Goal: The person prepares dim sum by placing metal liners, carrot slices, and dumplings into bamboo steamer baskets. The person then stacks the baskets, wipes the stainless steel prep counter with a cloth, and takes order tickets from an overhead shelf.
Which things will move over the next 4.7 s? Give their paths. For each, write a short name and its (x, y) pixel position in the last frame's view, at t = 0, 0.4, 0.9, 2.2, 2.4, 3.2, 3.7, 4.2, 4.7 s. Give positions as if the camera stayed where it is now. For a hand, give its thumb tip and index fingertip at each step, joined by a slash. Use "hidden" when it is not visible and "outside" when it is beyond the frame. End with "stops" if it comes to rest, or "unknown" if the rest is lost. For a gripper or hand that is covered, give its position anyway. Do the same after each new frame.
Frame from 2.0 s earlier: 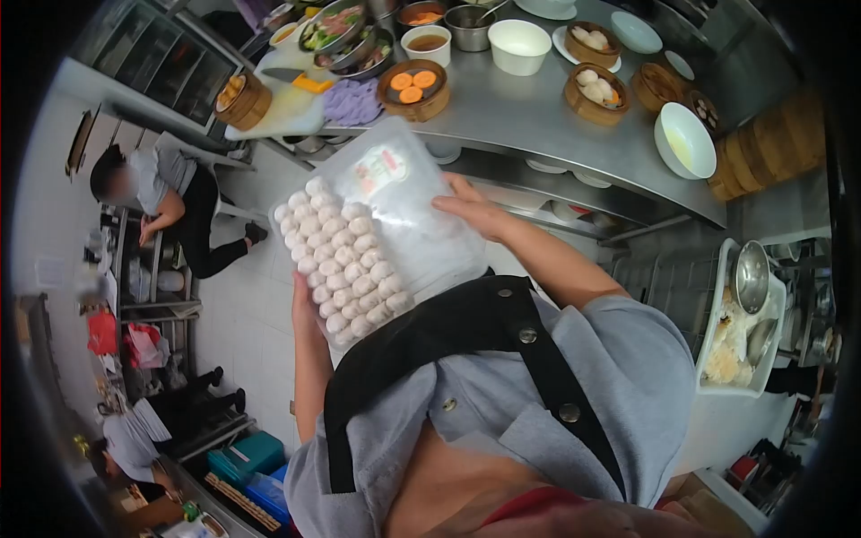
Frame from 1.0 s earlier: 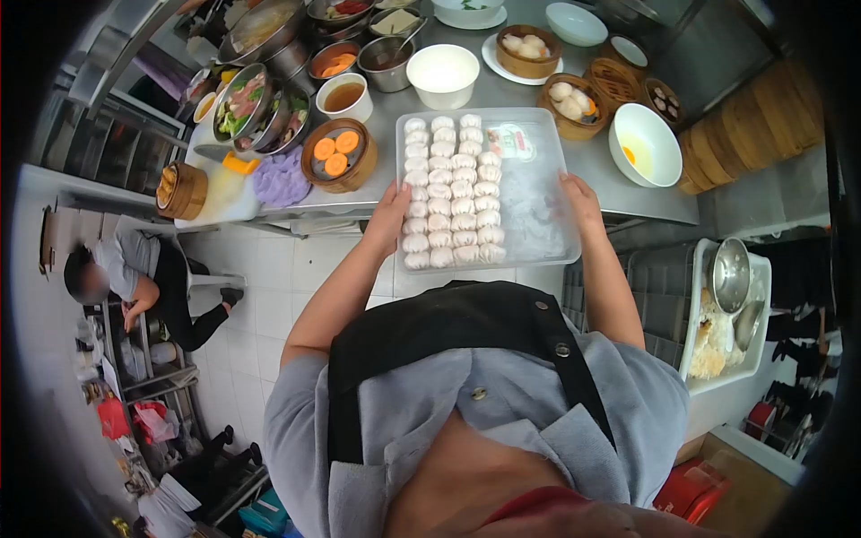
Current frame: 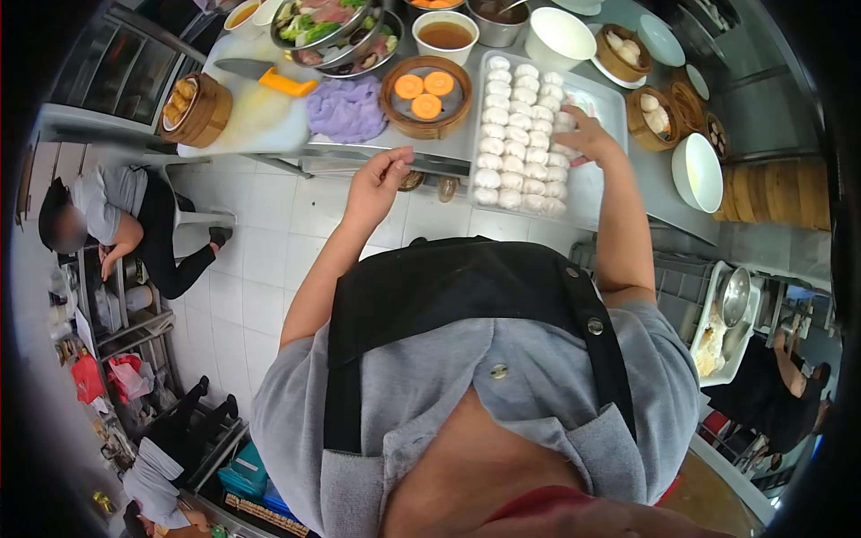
bamboo steamer with carrot slices: (426, 97) (426, 97) (426, 97) (426, 97) (426, 97) (423, 94) (416, 97) (347, 119) (186, 106)
white dumpling: (565, 110) (568, 114) (572, 109) (432, 80) (436, 79) (429, 78) (422, 78) (341, 102) (168, 96)
white dumpling: hidden hidden (546, 100) (408, 88) (412, 76) (407, 82) (396, 84) (322, 107) (164, 100)
white dumpling: (564, 124) (564, 126) (570, 118) (477, 65) (456, 56) (418, 100) (410, 105) (336, 132) (174, 115)
left hand: (401, 162)/(408, 150) (401, 124)/(409, 112) (541, 113)/(548, 86) (405, 100)/(407, 76) (413, 89)/(415, 61) (401, 101)/(377, 82) (377, 107)/(359, 85) (293, 139)/(283, 113) (136, 133)/(149, 120)
right hand: (554, 139)/(559, 110) (570, 131)/(576, 108) (571, 124)/(577, 110) (442, 92)/(424, 70) (437, 71)/(435, 55) (435, 97)/(431, 76) (452, 79)/(456, 65) (368, 105)/(374, 91) (192, 82)/(209, 70)

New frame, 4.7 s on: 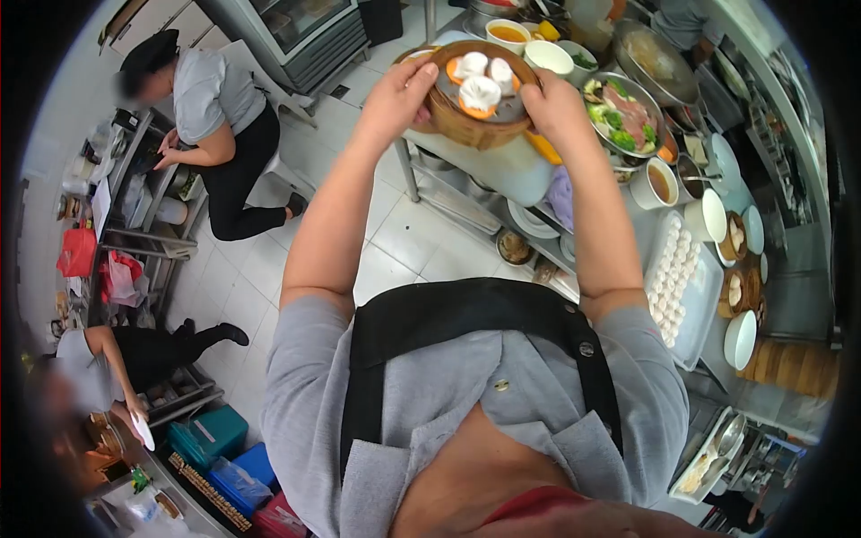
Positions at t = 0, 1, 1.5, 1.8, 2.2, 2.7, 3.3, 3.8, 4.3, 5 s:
bamboo steamer with carrot slices: (482, 91) (417, 52) (357, 14) outside outside outside outside outside outside outside
bamboo steamer with yellow rolls: (420, 81) (419, 99) (358, 61) (356, 20) outside outside outside outside outside outside
white dumpling: (500, 73) (441, 48) (379, 12) outside outside outside outside outside outside outside
white dumpling: (472, 65) (423, 50) (368, 13) outside outside outside outside outside outside outside
white dumpling: (479, 93) (427, 70) (361, 29) outside outside outside outside outside outside outside
left hand: (435, 69)/(436, 65) (375, 41)/(416, 60) (333, 0)/(364, 20) outside outside outside outside outside outside outside
right hand: (527, 85)/(531, 85) (479, 59)/(459, 59) (403, 23)/(398, 25) outside outside outside outside outside outside outside

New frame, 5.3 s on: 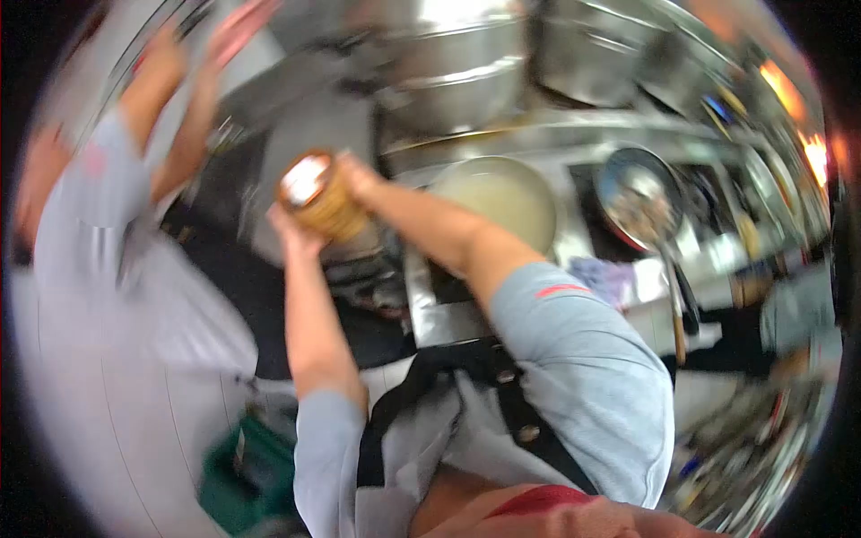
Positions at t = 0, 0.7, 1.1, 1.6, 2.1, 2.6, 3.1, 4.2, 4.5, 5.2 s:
left hand: (267, 203)/(304, 181) (606, 495)/(636, 483) outside outside outside outside outside outside unknown
right hand: (344, 149)/(328, 171) (638, 509)/(656, 506) outside outside outside outside outside outside unknown

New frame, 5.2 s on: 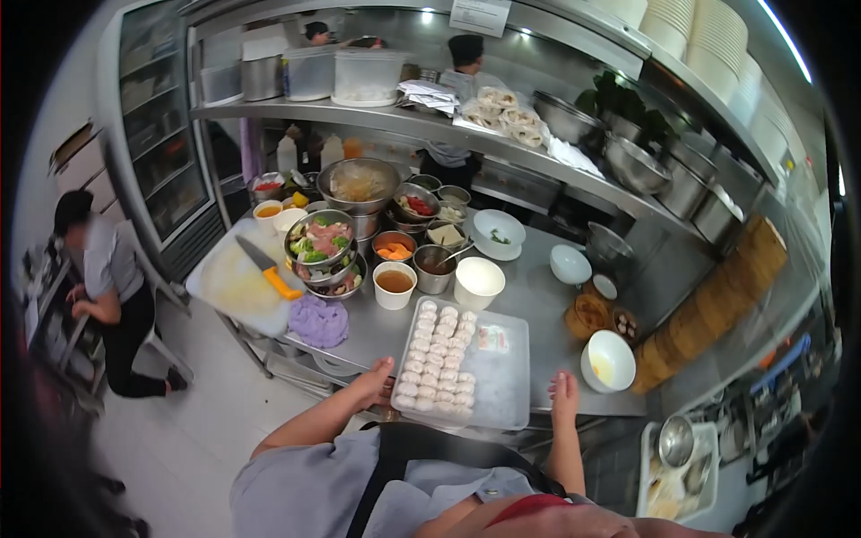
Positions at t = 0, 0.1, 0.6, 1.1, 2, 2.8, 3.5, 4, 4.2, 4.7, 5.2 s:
clear plastic tray of dumplings: (464, 363) (463, 364) (464, 364) (464, 365) (433, 344) (433, 344) (433, 344) (515, 363) (508, 365) (475, 360) (451, 349)
empty bamboo steamer: (589, 317) (589, 317) (589, 317) (589, 317) (589, 317) (589, 317) (589, 317) (585, 312) (568, 317) (550, 345) (547, 345)
white paper order ticket: (479, 16) (479, 16) (479, 16) (479, 16) (472, 25) (412, 81) hidden hidden hidden hidden hidden
left hand: (392, 359)/(392, 362) (393, 357)/(391, 360) (391, 360)/(390, 358) (392, 361)/(391, 364) (339, 363)/(337, 355) (287, 409)/(286, 403) (349, 372)/(343, 366) (396, 373)/(400, 377) (394, 374)/(395, 379) (394, 376)/(393, 376) (387, 361)/(386, 362)
right hand: (561, 375)/(557, 372) (550, 365)/(545, 364) (524, 368)/(527, 363) (528, 367)/(526, 367) (496, 44)/(478, 15) (428, 69)/(426, 61) (525, 311)/(524, 291) (583, 322)/(585, 314) (563, 321)/(562, 318) (543, 368)/(545, 353) (508, 386)/(509, 376)

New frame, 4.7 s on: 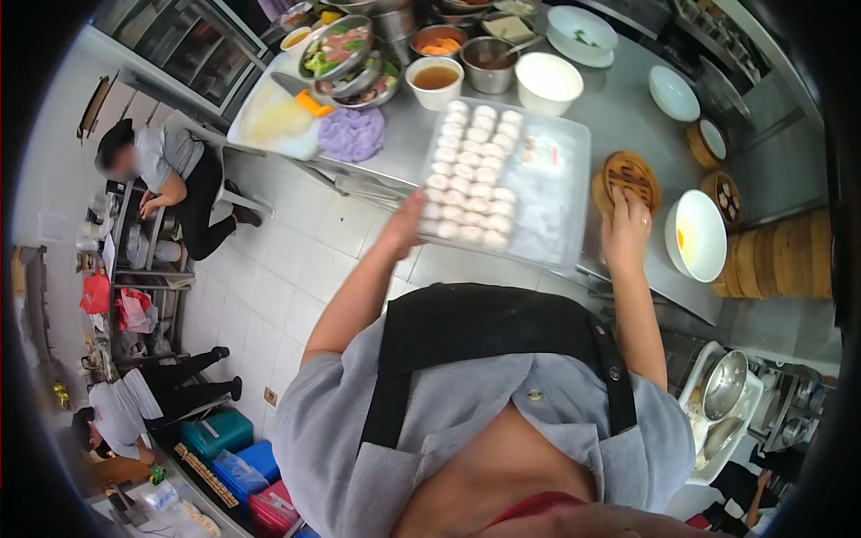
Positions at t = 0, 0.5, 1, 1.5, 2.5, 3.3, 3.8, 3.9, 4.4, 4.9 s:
clear plastic tray of dumplings: (506, 183) (489, 164) (498, 168) stops
white plastic tub with blue label: outside outside outside outside (278, 28) (244, 34) (248, 29) (214, 19) outside outside
perforated metal liner: hidden hidden hidden hidden (233, 44) (223, 61) (224, 41) outside (429, 144) (434, 147)
perforated metal liner: hidden hidden hidden hidden hidden (214, 63) (216, 43) outside (422, 142) (424, 144)
perforated metal liner: hidden hidden hidden hidden hidden (214, 63) (216, 43) outside (422, 142) (422, 143)
left hand: (419, 193)/(427, 192) (414, 174)/(421, 175) (372, 154)/(368, 132) (255, 108)/(268, 92) (222, 69)/(247, 29) (232, 82)/(200, 55) (203, 56)/(230, 34) (168, 44)/(209, 20) unknown
right hand: (610, 215)/(615, 193) (558, 226)/(561, 212) (450, 93)/(438, 81) unknown

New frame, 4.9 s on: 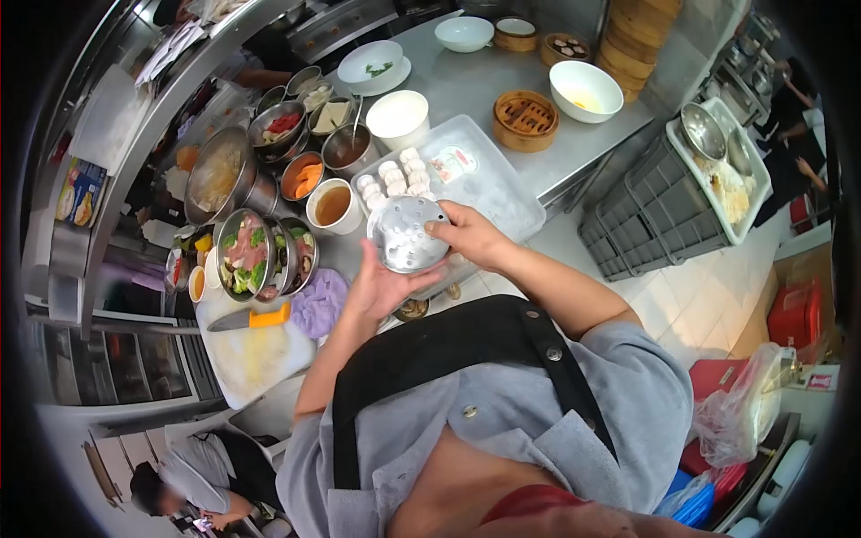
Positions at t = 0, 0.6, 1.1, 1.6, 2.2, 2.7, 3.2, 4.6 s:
perforated metal liner: (412, 231) (524, 114) stops
perforated metal liner: (406, 235) (380, 250) (294, 308) (244, 365) (215, 396) hidden hidden (226, 361)
perforated metal liner: (404, 237) (374, 244) (273, 296) (227, 363) (199, 391) hidden hidden (199, 364)
left hand: (370, 234)/(423, 223) (352, 251)/(380, 237) (271, 312)/(279, 293) (237, 371)/(230, 352) (209, 399)/(204, 385) unknown
right hand: (431, 227)/(421, 219) (537, 118)/(550, 103) (394, 213)/(392, 200) (240, 379)/(222, 356) unknown

